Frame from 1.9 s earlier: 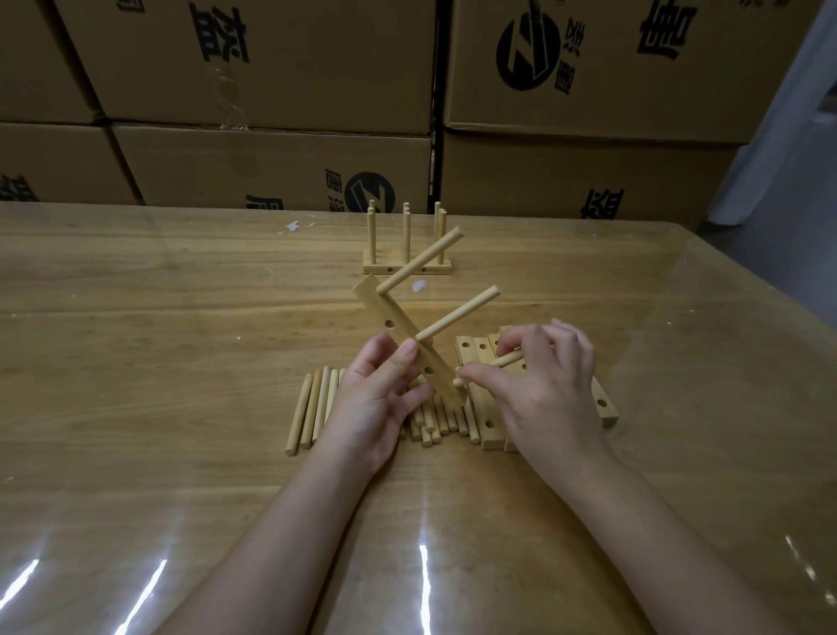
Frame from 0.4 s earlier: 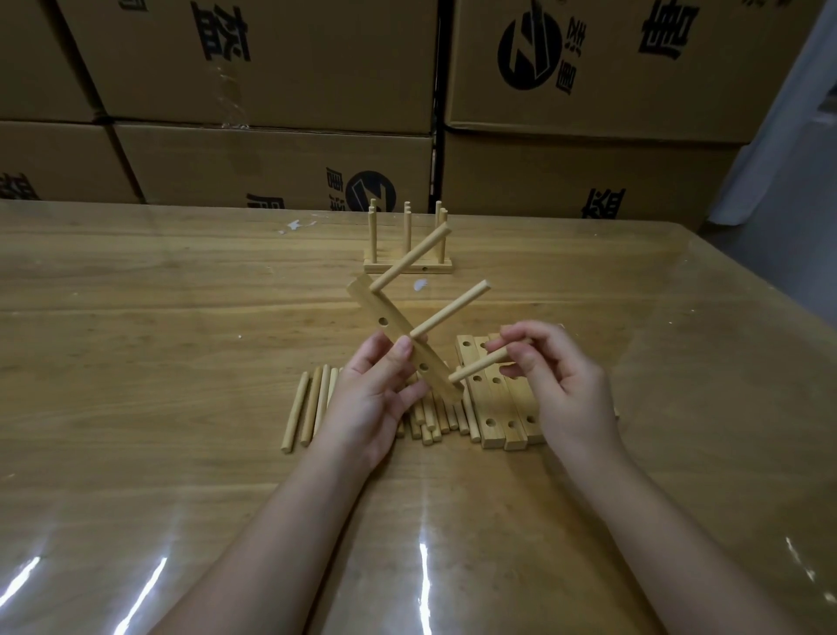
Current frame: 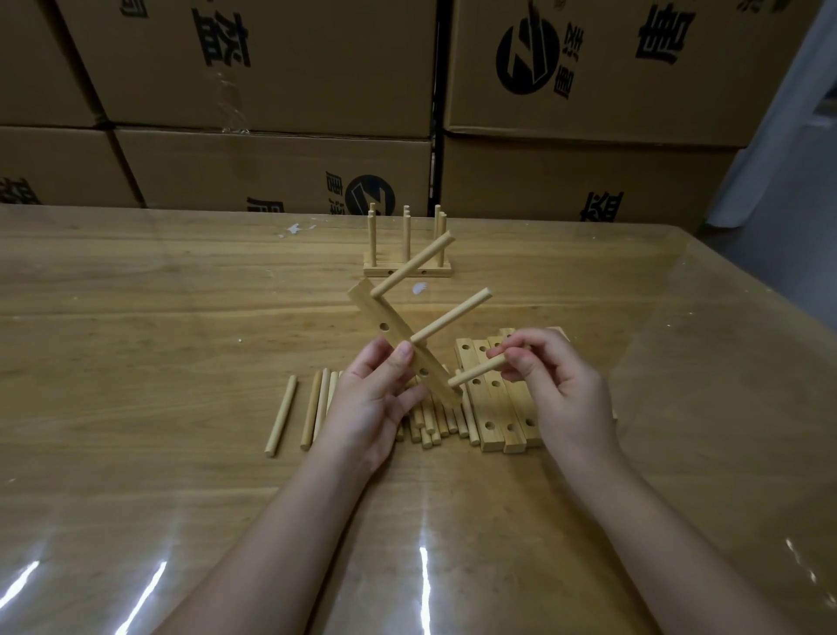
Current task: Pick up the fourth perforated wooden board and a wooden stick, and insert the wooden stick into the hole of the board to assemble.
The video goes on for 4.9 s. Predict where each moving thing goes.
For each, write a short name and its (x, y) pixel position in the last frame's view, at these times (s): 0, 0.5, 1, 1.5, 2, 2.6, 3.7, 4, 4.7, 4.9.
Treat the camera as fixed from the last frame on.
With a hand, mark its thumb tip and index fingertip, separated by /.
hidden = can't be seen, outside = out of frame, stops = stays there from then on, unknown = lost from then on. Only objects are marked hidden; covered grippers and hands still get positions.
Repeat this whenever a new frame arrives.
perforated wooden board with pegs: (405, 343) (406, 343) (406, 343) (405, 343) (407, 345) (402, 341) (453, 357) (434, 373) (433, 371) (464, 371)
round wooden stick: (488, 365) (489, 365) (490, 365) (491, 365) (493, 365) (486, 343) (511, 302) (489, 310) (486, 306) (505, 298)
left hand: (413, 350)/(419, 337) (412, 350)/(417, 335) (412, 349)/(417, 333) (414, 352)/(420, 331) (415, 354)/(422, 330) (406, 344)/(408, 338) (397, 341)/(395, 319) (368, 323)/(386, 316) (361, 325)/(389, 331) (391, 332)/(416, 345)
right hand: (511, 346)/(500, 341) (511, 350)/(500, 347) (513, 350)/(500, 345) (516, 350)/(501, 348) (515, 350)/(501, 346) (512, 348)/(536, 308) (519, 346)/(515, 334) (503, 356)/(494, 342) (502, 350)/(495, 333) (546, 330)/(506, 333)

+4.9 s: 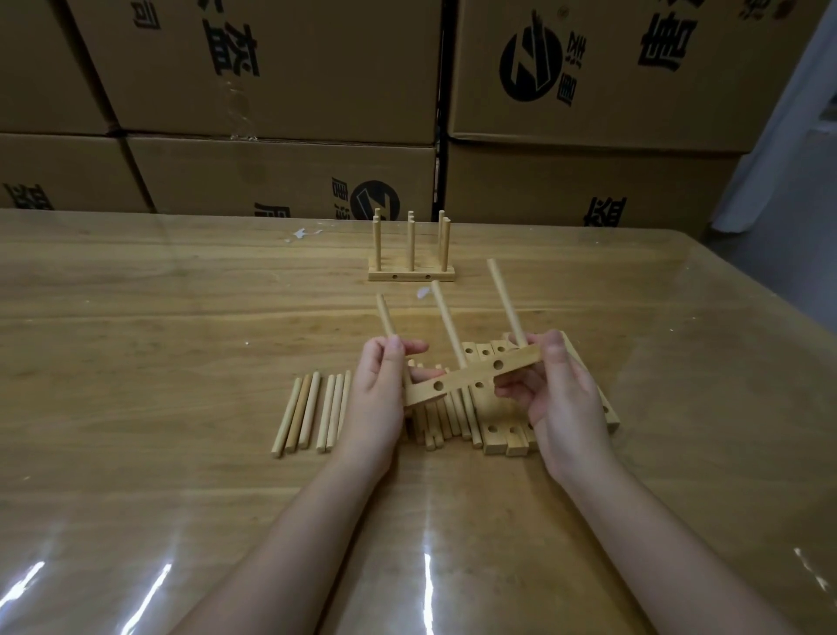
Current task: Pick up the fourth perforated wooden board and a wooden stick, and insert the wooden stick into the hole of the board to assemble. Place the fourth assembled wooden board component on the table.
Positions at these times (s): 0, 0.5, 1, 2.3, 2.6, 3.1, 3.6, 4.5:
perforated wooden board with pegs: (467, 374) (517, 366) (527, 365) (531, 362) (453, 340) (409, 310) (410, 281) (410, 280)
round wooden stick: (507, 302) (505, 292) (503, 286) (547, 276) (492, 274) (447, 281) (447, 252) (446, 250)
left hand: (395, 335)/(420, 348) (427, 342)/(426, 408) (463, 366)/(457, 434) (493, 408)/(483, 387) (414, 367)/(408, 361) (377, 310)/(372, 297) (385, 281)/(372, 271) (472, 395)/(478, 394)
right hand: (547, 334)/(508, 337) (515, 343)/(483, 355) (516, 353)/(488, 367) (508, 361)/(489, 381) (493, 373)/(482, 394) (502, 363)/(486, 381) (505, 367)/(489, 380) (488, 377)/(488, 392)

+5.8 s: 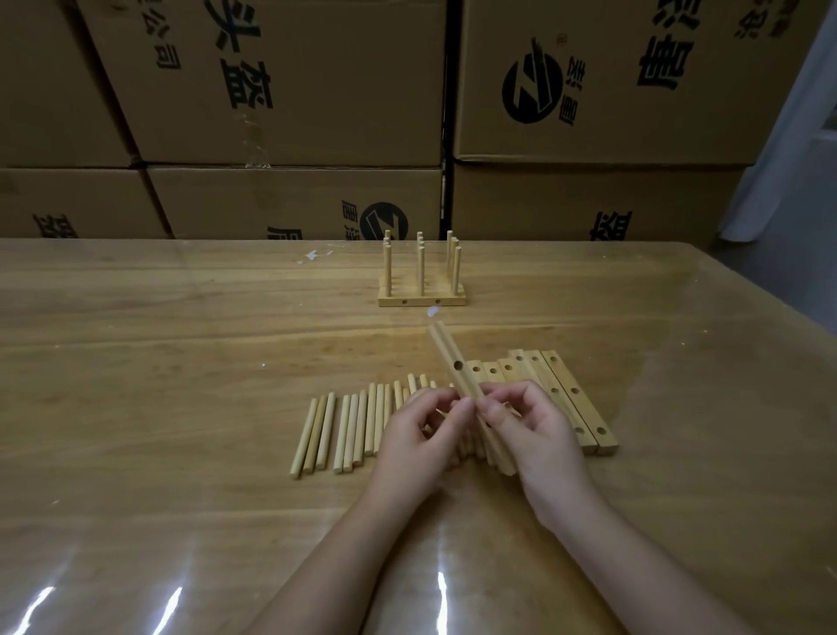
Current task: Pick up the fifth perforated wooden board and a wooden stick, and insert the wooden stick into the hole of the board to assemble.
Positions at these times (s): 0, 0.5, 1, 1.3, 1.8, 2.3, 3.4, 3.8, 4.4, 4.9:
perforated wooden board: (472, 397) (408, 381) (438, 390) (435, 388) (431, 386) (439, 393) (470, 402) (468, 403) (471, 406) (471, 409)
round wooden stick: hidden hidden hidden hidden (478, 389) (500, 371) (532, 371) (533, 372) (541, 379) (539, 385)
left hand: (472, 402)/(477, 403) (397, 371)/(426, 381) (431, 382)/(451, 403) (428, 381)/(450, 403) (421, 376)/(449, 390) (429, 380)/(458, 378) (469, 401)/(482, 368) (470, 402)/(491, 367) (476, 409)/(484, 371) (474, 409)/(485, 373)
right hand: (479, 402)/(481, 398) (489, 405)/(480, 375) (444, 463)/(429, 426) (450, 465)/(444, 445) (510, 387)/(499, 379) (544, 365)/(528, 360) (520, 374)/(515, 343) (531, 375)/(520, 349) (524, 379)/(521, 365) (528, 378)/(515, 370)

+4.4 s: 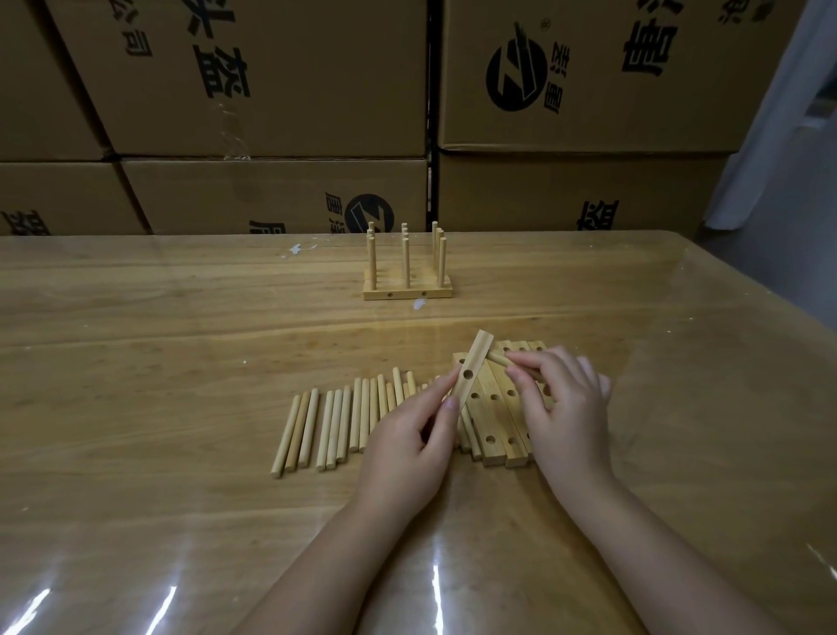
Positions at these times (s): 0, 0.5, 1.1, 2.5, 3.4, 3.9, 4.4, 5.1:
perforated wooden board: (455, 399) (455, 403) (426, 386) (386, 376) (385, 375) (384, 375) (407, 380) (415, 382)
round wooden stick: (526, 371) (524, 376) (498, 344) (396, 289) (396, 290) (387, 287) (423, 293) (433, 296)
round wooden stick: hidden hidden hidden hidden (454, 401) (489, 366) (470, 370) (490, 382)
left hand: (460, 402)/(468, 363) (458, 402)/(468, 366) (419, 382)/(430, 350) (369, 364)/(387, 350) (369, 364)/(385, 348) (367, 365)/(385, 345) (392, 367)/(409, 348) (400, 369)/(417, 351)
right hand: (509, 371)/(506, 356) (513, 370)/(500, 362) (534, 355)/(525, 351) (431, 455)/(419, 410) (463, 421)/(447, 406) (511, 373)/(494, 377) (489, 376)/(479, 366) (469, 385)/(456, 357)

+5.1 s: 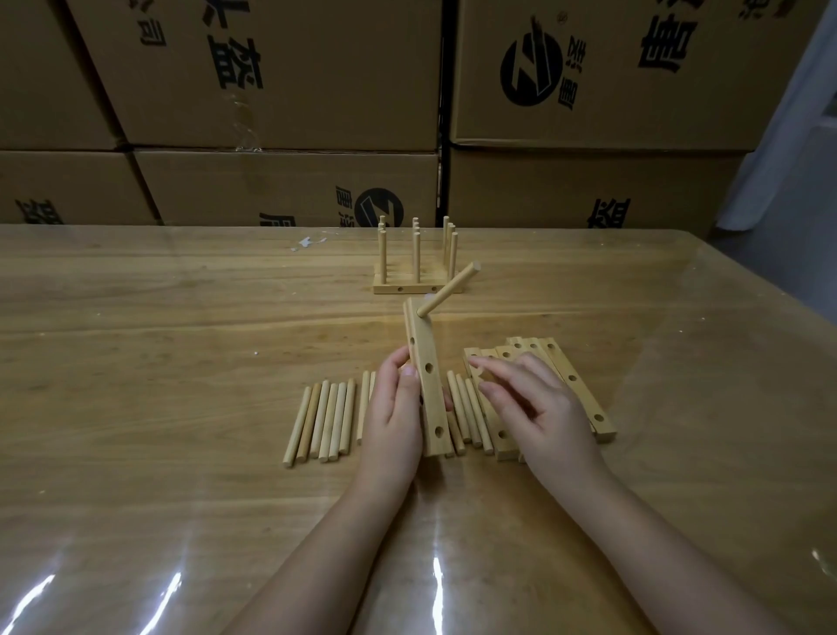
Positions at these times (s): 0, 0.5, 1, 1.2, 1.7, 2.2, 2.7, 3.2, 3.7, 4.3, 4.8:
perforated wooden board: (428, 376) (434, 378) (442, 378) (445, 379) (453, 380) (461, 383) (459, 382) (449, 384) (448, 391) stops
round wooden stick: (447, 289) (461, 294) (461, 290) (450, 287) (457, 303) (477, 310) (484, 320) (493, 303) (487, 313) stops
round wooden stick: (504, 377) (509, 380) (484, 375) (496, 369) (510, 365) (520, 360) (518, 360) (509, 365) stops
left hand: (413, 362)/(430, 345) (419, 365)/(436, 349) (441, 373)/(446, 348) (445, 378)/(455, 362) (452, 388)/(456, 364) (460, 394)/(464, 368) (464, 395)/(463, 373) (445, 376)/(469, 371) (445, 381)/(467, 387) (450, 385)/(466, 397) (451, 386)/(468, 398)
right hand: (482, 379)/(469, 351) (495, 375)/(488, 356) (492, 383)/(475, 366) (496, 376)/(485, 361) (510, 365)/(495, 355) (530, 367)/(502, 352) (523, 362)/(503, 348) (531, 355)/(531, 339) (528, 360)/(518, 353) (532, 356)/(524, 353) (534, 356)/(525, 353)

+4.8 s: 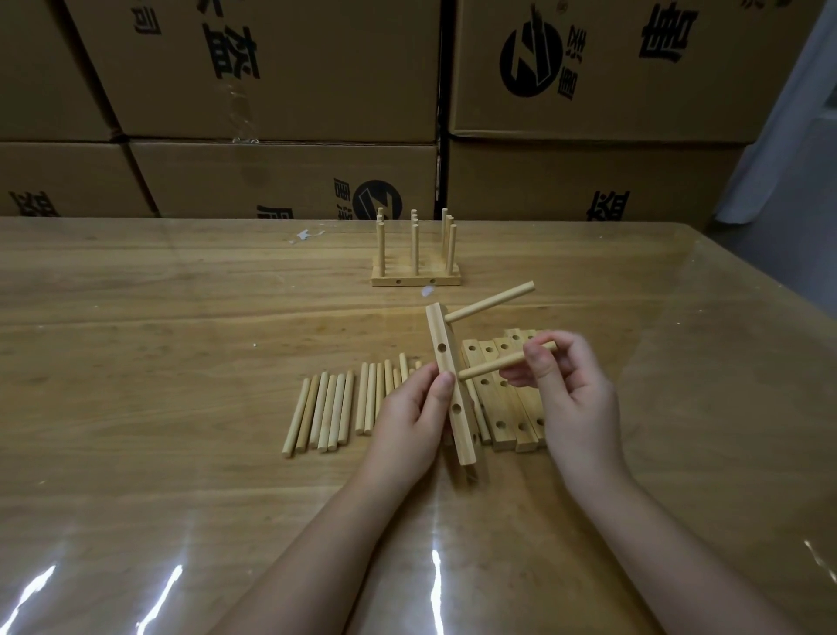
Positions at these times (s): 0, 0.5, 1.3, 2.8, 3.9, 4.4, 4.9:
perforated wooden board: (451, 382) (425, 368) (413, 365) (405, 364) (409, 362) (403, 362) (399, 360)
round wooden stick: (489, 301) (440, 277) (419, 276) (407, 272) (404, 273) (414, 273) (417, 272)
round wooden stick: (507, 360) (461, 325) (442, 319) (430, 317) (422, 323) (422, 328) (427, 328)
round wooden stick: hidden hidden hidden hidden (466, 395) (438, 411) (447, 415)
left hand: (449, 376)/(466, 388) (414, 353)/(449, 368) (396, 353)/(429, 363) (390, 354)/(418, 362) (391, 354)/(421, 361) (384, 352)/(414, 349) (380, 350)/(410, 344)
right hand: (532, 346)/(522, 343) (483, 377)/(488, 332) (449, 430)/(430, 390) (440, 436)/(443, 419) (500, 388)/(485, 389) (437, 419)/(452, 414) (459, 417)/(444, 397)

